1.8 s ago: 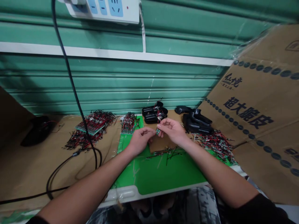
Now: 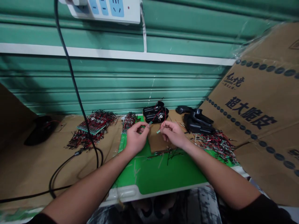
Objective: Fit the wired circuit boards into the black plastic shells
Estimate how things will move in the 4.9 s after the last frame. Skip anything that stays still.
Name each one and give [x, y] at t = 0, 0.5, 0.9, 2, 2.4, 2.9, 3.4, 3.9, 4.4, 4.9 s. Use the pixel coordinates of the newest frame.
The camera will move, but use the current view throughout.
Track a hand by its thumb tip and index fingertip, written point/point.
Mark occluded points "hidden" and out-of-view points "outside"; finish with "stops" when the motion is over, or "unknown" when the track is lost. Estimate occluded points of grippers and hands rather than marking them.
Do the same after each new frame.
small circuit board with red and black wires: [150, 124] [151, 124] [149, 122] [145, 126] [145, 125] [143, 124] [148, 125] [152, 128] stops
small circuit board with red and black wires: [159, 131] [161, 130] [158, 132] [162, 132] [162, 130] [165, 142] [163, 162] stops
left hand: [150, 126]/[149, 127] [151, 126]/[150, 127] [149, 124]/[148, 126] [147, 128]/[143, 131] [147, 127]/[143, 130] [145, 124]/[141, 127] [149, 123]/[143, 122] [154, 127]/[148, 125] [153, 126]/[148, 123] [153, 127]/[151, 122]
right hand: [160, 130]/[162, 132] [162, 128]/[163, 130] [158, 131]/[161, 133] [162, 131]/[159, 129] [163, 129]/[162, 127] [168, 145]/[167, 143] [169, 162]/[164, 166] [155, 129]/[156, 132] [158, 128]/[160, 131] [160, 130]/[159, 131]

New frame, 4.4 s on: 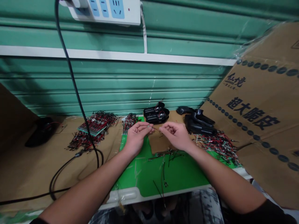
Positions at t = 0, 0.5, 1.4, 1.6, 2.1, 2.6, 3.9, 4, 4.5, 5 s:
black plastic shell: [202, 128] [202, 128] [202, 128] [202, 128] [202, 128] [195, 125] [156, 127] [154, 130] [152, 135] [153, 136]
small circuit board with red and black wires: [154, 128] [154, 127] [155, 129] [157, 127] [158, 129] [199, 113] [160, 127] [161, 126] [157, 130] [157, 132]
left hand: [153, 127]/[149, 124] [154, 128]/[152, 124] [155, 129]/[153, 125] [157, 132]/[156, 128] [158, 130]/[155, 127] [160, 136]/[155, 133] [161, 135]/[156, 124] [155, 132]/[154, 125] [158, 131]/[156, 131] [161, 132]/[156, 131]
right hand: [159, 129]/[161, 132] [161, 131]/[160, 132] [160, 130]/[159, 130] [161, 126]/[161, 127] [156, 133]/[155, 130] [191, 115]/[193, 116] [160, 131]/[159, 126] [161, 130]/[160, 124] [157, 135]/[155, 129] [158, 135]/[155, 131]

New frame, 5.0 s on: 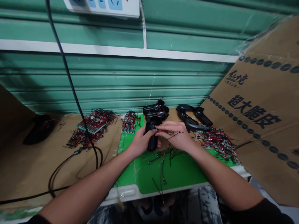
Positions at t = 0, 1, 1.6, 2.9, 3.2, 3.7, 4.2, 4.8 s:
black plastic shell: [152, 134] [152, 135] [151, 135] [152, 135] [152, 136] [144, 129] [145, 131] [152, 135]
small circuit board with red and black wires: [156, 129] [156, 129] [156, 129] [156, 129] [156, 130] [148, 126] [151, 126] [158, 129]
left hand: [160, 130]/[155, 129] [158, 130]/[155, 129] [159, 129]/[155, 129] [157, 130]/[155, 130] [156, 129]/[154, 130] [147, 122]/[148, 124] [154, 130]/[152, 128] [157, 136]/[155, 128]
right hand: [157, 133]/[154, 129] [158, 133]/[155, 129] [159, 133]/[154, 129] [154, 132]/[159, 136] [155, 132]/[158, 136] [159, 134]/[158, 128] [163, 124]/[163, 123] [161, 128]/[161, 129]

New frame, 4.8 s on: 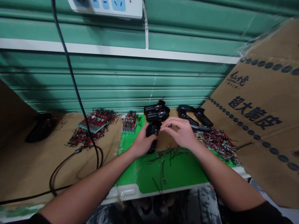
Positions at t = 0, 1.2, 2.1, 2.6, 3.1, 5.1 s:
black plastic shell: [153, 135] [155, 141] [153, 139] [156, 133] [159, 125] [161, 123]
black plastic shell: [200, 128] [200, 128] [200, 128] [200, 128] [200, 128] [144, 129]
small circuit board with red and black wires: [158, 129] [160, 131] [157, 131] [161, 129] [163, 125] [164, 124]
left hand: [158, 136]/[156, 128] [160, 133]/[162, 132] [156, 132]/[155, 131] [152, 129]/[152, 126] [151, 134]/[152, 128] [146, 128]/[147, 122]
right hand: [162, 128]/[162, 129] [161, 126]/[161, 128] [164, 137]/[157, 132] [164, 134]/[163, 132] [165, 130]/[167, 124] unknown

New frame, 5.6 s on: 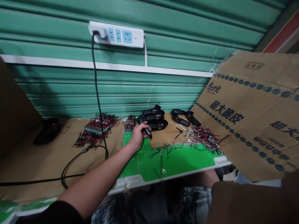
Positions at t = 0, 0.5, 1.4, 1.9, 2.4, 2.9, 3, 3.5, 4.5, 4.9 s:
small circuit board with red and black wires: hidden hidden [163, 142] [161, 125] [155, 127] [154, 129] [154, 129] [154, 128] stops
left hand: [147, 126]/[147, 122] [145, 126]/[145, 123] [154, 127]/[151, 125] [159, 131]/[156, 125] [152, 123]/[147, 120] [155, 124]/[149, 122] [155, 124]/[149, 122] [156, 125]/[150, 123] [154, 125]/[149, 122] [153, 124]/[148, 122]

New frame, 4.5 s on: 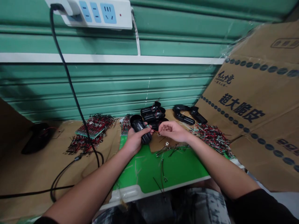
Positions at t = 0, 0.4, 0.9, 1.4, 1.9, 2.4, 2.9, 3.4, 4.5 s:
black plastic shell: [141, 129] [140, 129] [142, 130] [147, 134] [141, 130] [145, 133] [146, 132] [148, 134] [150, 136]
left hand: [153, 128]/[147, 123] [152, 127]/[147, 123] [154, 130]/[149, 124] [157, 138]/[156, 131] [150, 128]/[147, 124] [157, 133]/[153, 127] [156, 133]/[155, 130] [151, 130]/[152, 131] [155, 132]/[152, 128]
right hand: [158, 134]/[160, 133] [158, 136]/[158, 135] [159, 132]/[161, 131] [162, 126]/[164, 126] [155, 138]/[157, 128] [159, 124]/[160, 125] [155, 133]/[153, 130] [156, 132]/[154, 129] [155, 134]/[152, 131]

